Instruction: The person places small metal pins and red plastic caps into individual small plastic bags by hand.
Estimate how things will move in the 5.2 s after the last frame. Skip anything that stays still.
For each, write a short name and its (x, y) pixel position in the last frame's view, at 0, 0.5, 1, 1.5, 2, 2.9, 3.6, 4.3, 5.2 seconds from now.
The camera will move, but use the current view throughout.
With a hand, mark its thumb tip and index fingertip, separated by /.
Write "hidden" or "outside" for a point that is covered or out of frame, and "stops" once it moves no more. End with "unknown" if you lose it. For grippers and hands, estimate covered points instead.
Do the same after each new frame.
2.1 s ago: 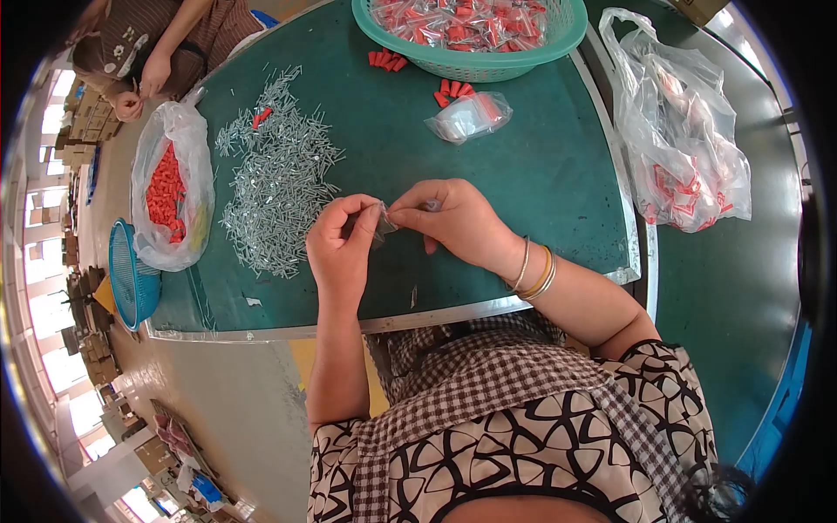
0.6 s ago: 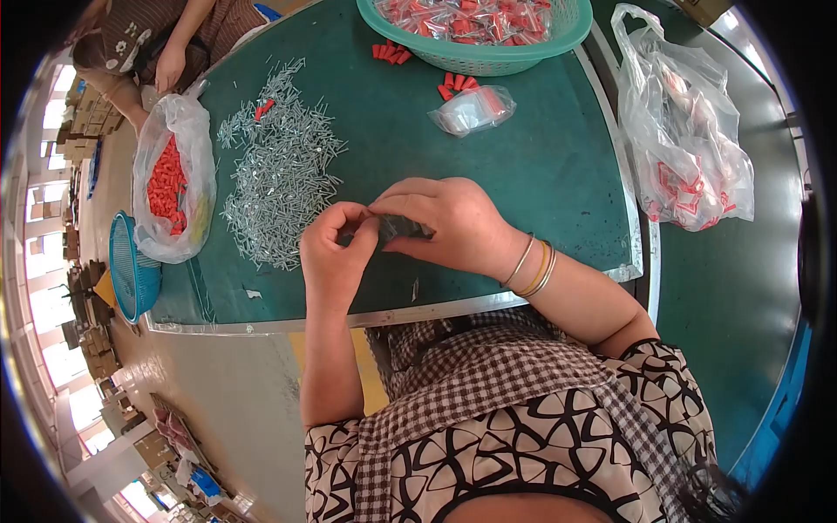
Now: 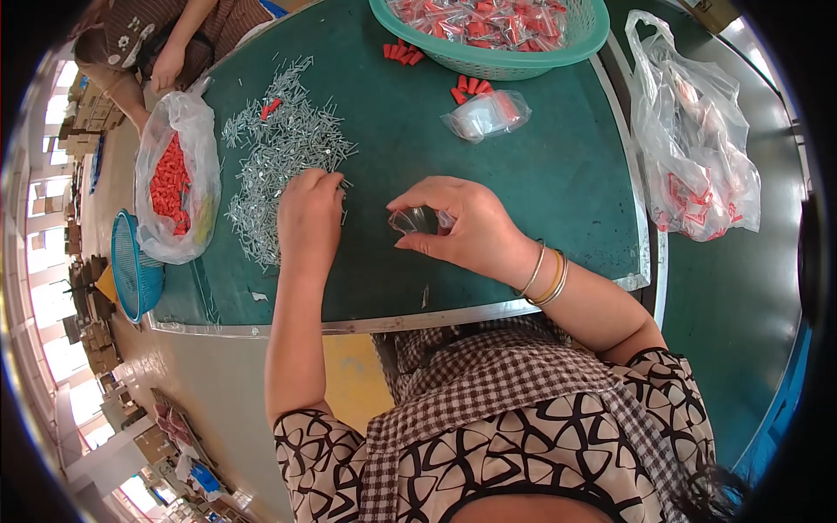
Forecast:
small clear zip bag: (409, 221) (411, 221) (410, 221) (412, 217) (417, 219) (418, 242) (416, 207) (417, 207) (430, 213)
folded bunch of spare clear bags: (445, 220) (444, 222) (444, 222) (445, 218) (444, 217) (467, 235) (456, 204) (449, 207) (457, 217)
pinch of metal pins: hidden hidden hidden (330, 158) (397, 217) hidden hidden hidden hidden
small bunch of red plastic caps: (460, 90) (460, 90) (460, 90) (460, 90) (460, 90) (466, 86) (386, 196) hidden (439, 209)
left hand: (335, 190)/(336, 177) (335, 184)/(343, 174) (334, 188)/(339, 183) (330, 171)/(333, 167) (394, 222)/(392, 211) (459, 94)/(458, 81) (368, 206)/(365, 191) (400, 228)/(415, 209) (400, 224)/(414, 210)
right hand: (407, 244)/(395, 208) (409, 245)/(398, 211) (410, 246)/(398, 211) (411, 241)/(400, 208) (408, 240)/(397, 204) (417, 270)/(401, 221) (405, 232)/(397, 190) (407, 231)/(393, 178) (412, 237)/(406, 192)

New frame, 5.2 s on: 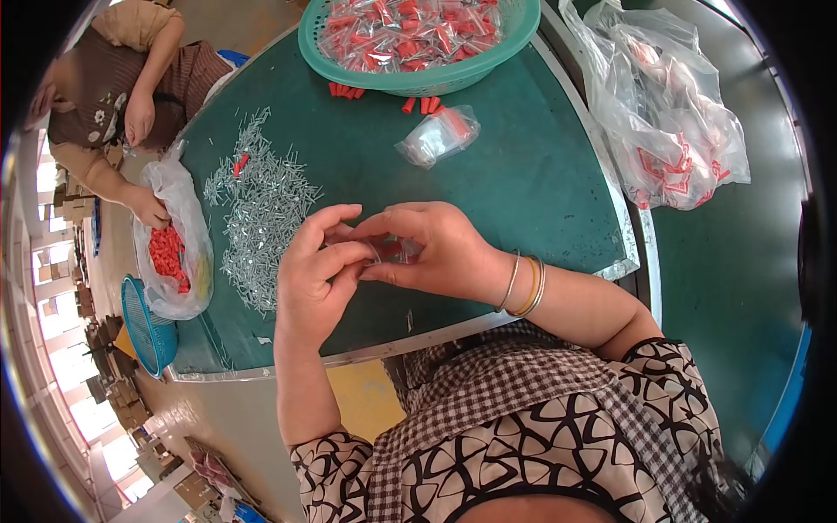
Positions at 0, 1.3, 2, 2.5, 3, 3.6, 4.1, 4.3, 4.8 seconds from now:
small clear zip bag: (386, 248) (374, 253) (360, 251) (362, 259) (361, 255) (370, 265) (369, 261) (371, 251) hidden
folded bunch of spare clear bags: (411, 247) (406, 244) (409, 242) (411, 245) (413, 248) (408, 251) (405, 232) (409, 223) (418, 194)
small bunch of red plastic caps: (388, 246) (361, 261) (354, 257) (359, 265) (357, 262) (367, 272) (364, 267) (366, 257) hidden
left hand: (362, 262)/(369, 249) (354, 261)/(352, 242) (357, 260)/(351, 242) (334, 260)/(320, 239) (349, 263)/(340, 251) (354, 260)/(349, 255) (353, 260)/(349, 257) (355, 250)/(350, 250) (319, 158)/(310, 140)
right hand: (372, 274)/(358, 234) (364, 272)/(349, 241) (370, 260)/(366, 243) (378, 265)/(370, 262) (376, 255)/(369, 248) (375, 259)/(374, 250) (372, 245)/(377, 248) (367, 232)/(374, 243) (405, 191)/(372, 151)

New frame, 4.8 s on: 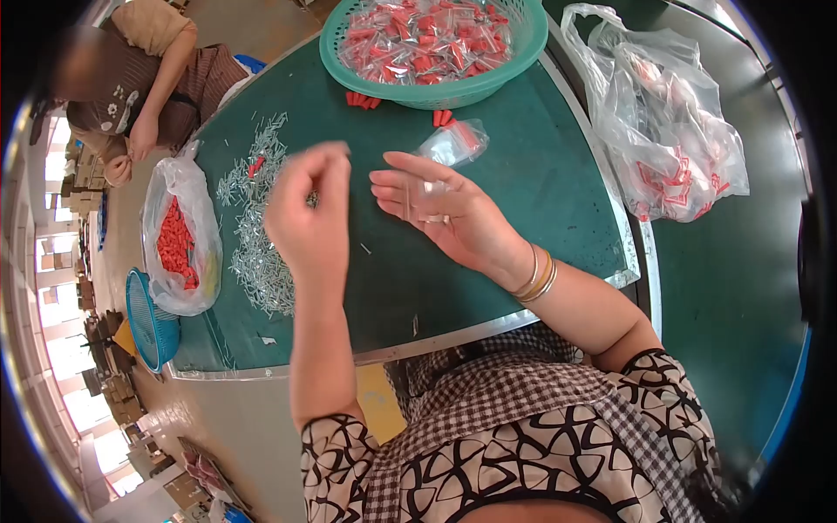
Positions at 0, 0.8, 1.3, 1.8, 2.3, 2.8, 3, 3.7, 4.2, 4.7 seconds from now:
small clear zip bag: hidden (328, 259) (349, 291) (381, 253) (400, 258) (387, 251) (387, 253) (377, 241) (391, 227) (393, 250)
folded bunch of spare clear bags: (429, 200) (427, 230) (402, 267) (419, 237) (425, 230) (427, 227) (425, 233) (425, 237) (426, 238) (422, 251)
left hand: (338, 160)/(330, 144) (323, 277)/(321, 284) (351, 292)/(334, 284) (380, 254)/(375, 235) (385, 249)/(388, 245) (375, 244)/(377, 238) (379, 245)/(377, 240) (388, 249)/(384, 249) (389, 244)/(385, 244) (377, 252)/(375, 256)
right hand: (418, 196)/(388, 157) (388, 235)/(381, 236) (367, 275)/(364, 273) (391, 260)/(389, 252) (391, 241)/(411, 249) (395, 242)/(396, 247) (395, 251)/(399, 252) (405, 250)/(402, 243) (404, 251)/(414, 246) (401, 267)/(382, 239)

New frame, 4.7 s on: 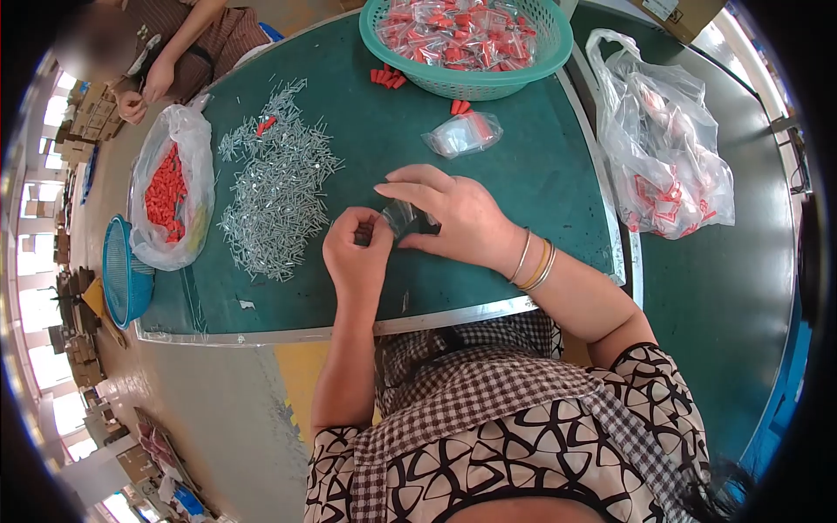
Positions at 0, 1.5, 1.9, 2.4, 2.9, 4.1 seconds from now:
left hand: (381, 220)/(379, 223) (395, 246)/(406, 228) (319, 218)/(320, 209) (398, 239)/(402, 225) (379, 245)/(396, 229) (307, 166)/(308, 161)
right hand: (408, 234)/(395, 202) (404, 252)/(394, 221) (403, 245)/(393, 216) (407, 247)/(392, 209) (403, 255)/(395, 219) (402, 241)/(395, 208)

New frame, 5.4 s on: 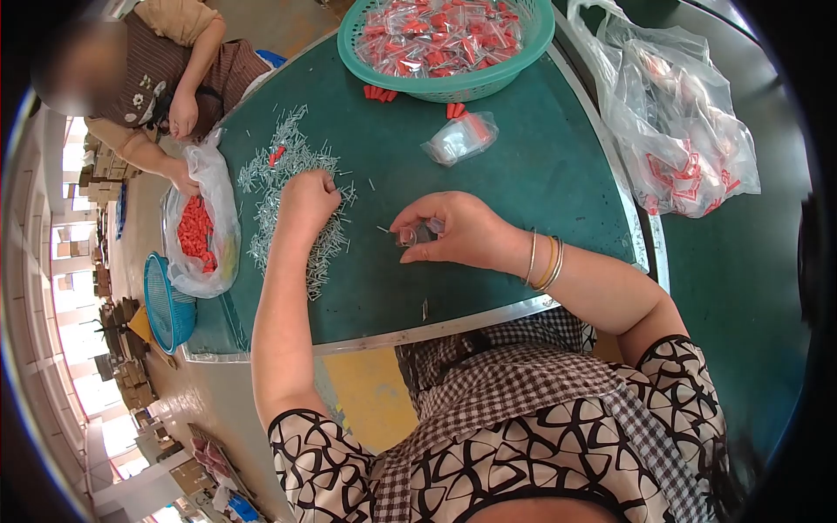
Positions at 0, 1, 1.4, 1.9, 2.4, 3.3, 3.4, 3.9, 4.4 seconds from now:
small clear zip bag: (411, 235) (413, 231) (412, 231) (426, 220) (421, 230) (435, 238) (436, 237) (443, 222) (435, 224)
folded bunch of spare clear bags: (434, 226) (436, 222) (435, 222) (440, 187) (436, 198) (454, 223) (458, 218) (463, 208) (465, 215)
pinch of metal pins: (335, 188) (395, 225) hidden hidden hidden hidden hidden hidden hidden
left hand: (332, 193)/(328, 190) (394, 230)/(389, 223) (386, 231)/(376, 223) (341, 224)/(339, 218) (332, 227)/(327, 219) (411, 248)/(419, 239) (416, 246)/(424, 237) (417, 233)/(429, 221) (455, 106)/(441, 109)
right hand: (408, 261)/(398, 231) (408, 252)/(399, 226) (407, 253)/(395, 228) (422, 178)/(396, 189) (411, 222)/(389, 197) (427, 270)/(417, 236) (429, 268)/(418, 234) (436, 254)/(422, 216) (437, 254)/(421, 217)

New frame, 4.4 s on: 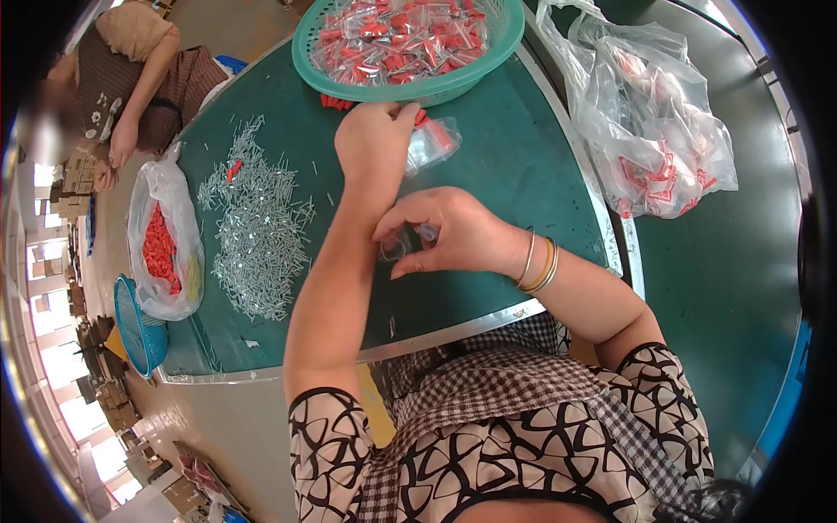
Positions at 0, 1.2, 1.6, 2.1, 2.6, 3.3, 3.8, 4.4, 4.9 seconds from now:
small clear zip bag: (396, 245) (475, 194) (462, 198) (454, 211) (454, 209) (444, 214) (445, 204) (397, 234) (399, 254)
folded bunch of spare clear bags: (428, 233) (524, 186) (507, 193) (496, 203) (498, 202) (484, 207) (480, 207) (480, 208) (444, 242)
red plastic cap: hidden hidden (423, 186) (457, 212) (459, 210) hidden hidden (395, 231) (403, 241)
red plastic cap: hidden hidden (426, 141) (426, 141) (433, 167) (443, 212) hidden hidden hidden
left hand: (415, 113)/(400, 116) (459, 134)/(449, 126) (427, 195)/(423, 179) (400, 158)/(408, 148) (432, 141)/(432, 134) (437, 239)/(446, 220) (431, 228)/(435, 212) (385, 241)/(382, 236) (391, 254)/(388, 246)
right hand: (399, 275)/(381, 238) (465, 233)/(461, 175) (457, 232)/(454, 184) (450, 244)/(440, 197) (451, 240)/(445, 197) (442, 230)/(427, 202) (439, 223)/(419, 181) (438, 230)/(426, 185) (408, 250)/(406, 241)

